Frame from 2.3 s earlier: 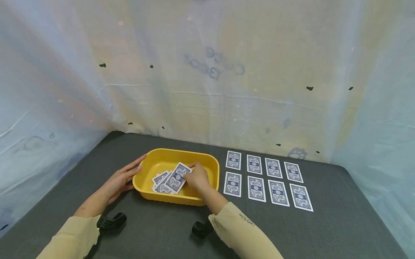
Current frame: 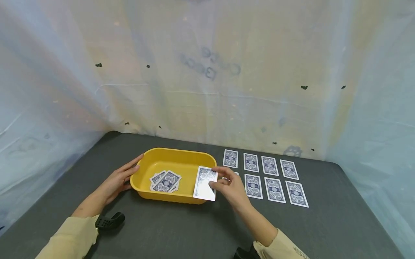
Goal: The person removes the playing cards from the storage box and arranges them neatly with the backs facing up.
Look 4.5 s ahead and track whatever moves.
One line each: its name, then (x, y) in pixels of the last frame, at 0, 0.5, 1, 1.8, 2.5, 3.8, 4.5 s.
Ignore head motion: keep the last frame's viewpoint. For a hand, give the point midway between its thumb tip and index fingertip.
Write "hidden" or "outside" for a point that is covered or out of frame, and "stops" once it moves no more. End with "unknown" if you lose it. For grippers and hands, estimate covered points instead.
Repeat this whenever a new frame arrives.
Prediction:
blue-backed playing card: (206, 183) (216, 198) (222, 207) (226, 215) stops
right hand: (207, 177) (217, 191) (223, 200) (228, 208) (226, 210) (213, 182) (190, 172)

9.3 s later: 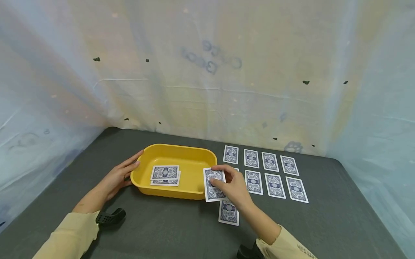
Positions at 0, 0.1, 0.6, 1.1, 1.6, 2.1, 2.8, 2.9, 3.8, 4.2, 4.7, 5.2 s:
blue-backed playing card: (215, 184) (218, 185) (233, 195) (241, 202) (251, 207) (255, 210) (255, 212) (255, 212) (255, 208) stops
right hand: (207, 175) (210, 177) (226, 187) (235, 193) (245, 200) (250, 204) (248, 208) (248, 208) (245, 197) (229, 189) (212, 180) (192, 171)

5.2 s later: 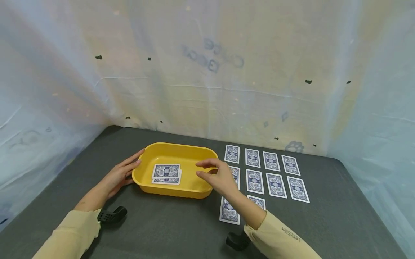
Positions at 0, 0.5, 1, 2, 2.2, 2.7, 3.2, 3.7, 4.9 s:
blue-backed playing card: (166, 170) (166, 170) (166, 170) (166, 171) (166, 172) (167, 172) (173, 172) (180, 170) (204, 172)
right hand: (194, 170) (180, 166) (173, 165) (165, 172) (166, 172) (172, 173) (174, 168) (179, 167) (205, 173)

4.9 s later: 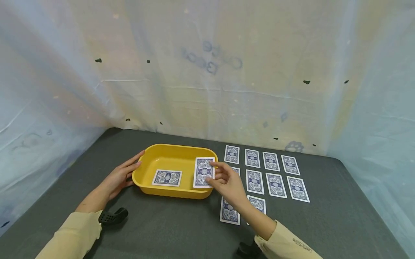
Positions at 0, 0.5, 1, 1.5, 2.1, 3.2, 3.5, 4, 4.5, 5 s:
blue-backed playing card: (204, 173) (221, 175) (234, 179) (246, 185) (260, 197) (279, 213) stops
right hand: (205, 173) (222, 176) (236, 180) (247, 187) (260, 198) (280, 212) (282, 214) (280, 216) (277, 216) (270, 205)

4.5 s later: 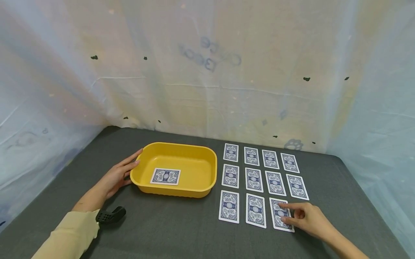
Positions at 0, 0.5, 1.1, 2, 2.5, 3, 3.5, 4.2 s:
right hand: (276, 214) (269, 203) (244, 191) (212, 177) (191, 168) (174, 166) (165, 172) (166, 177)

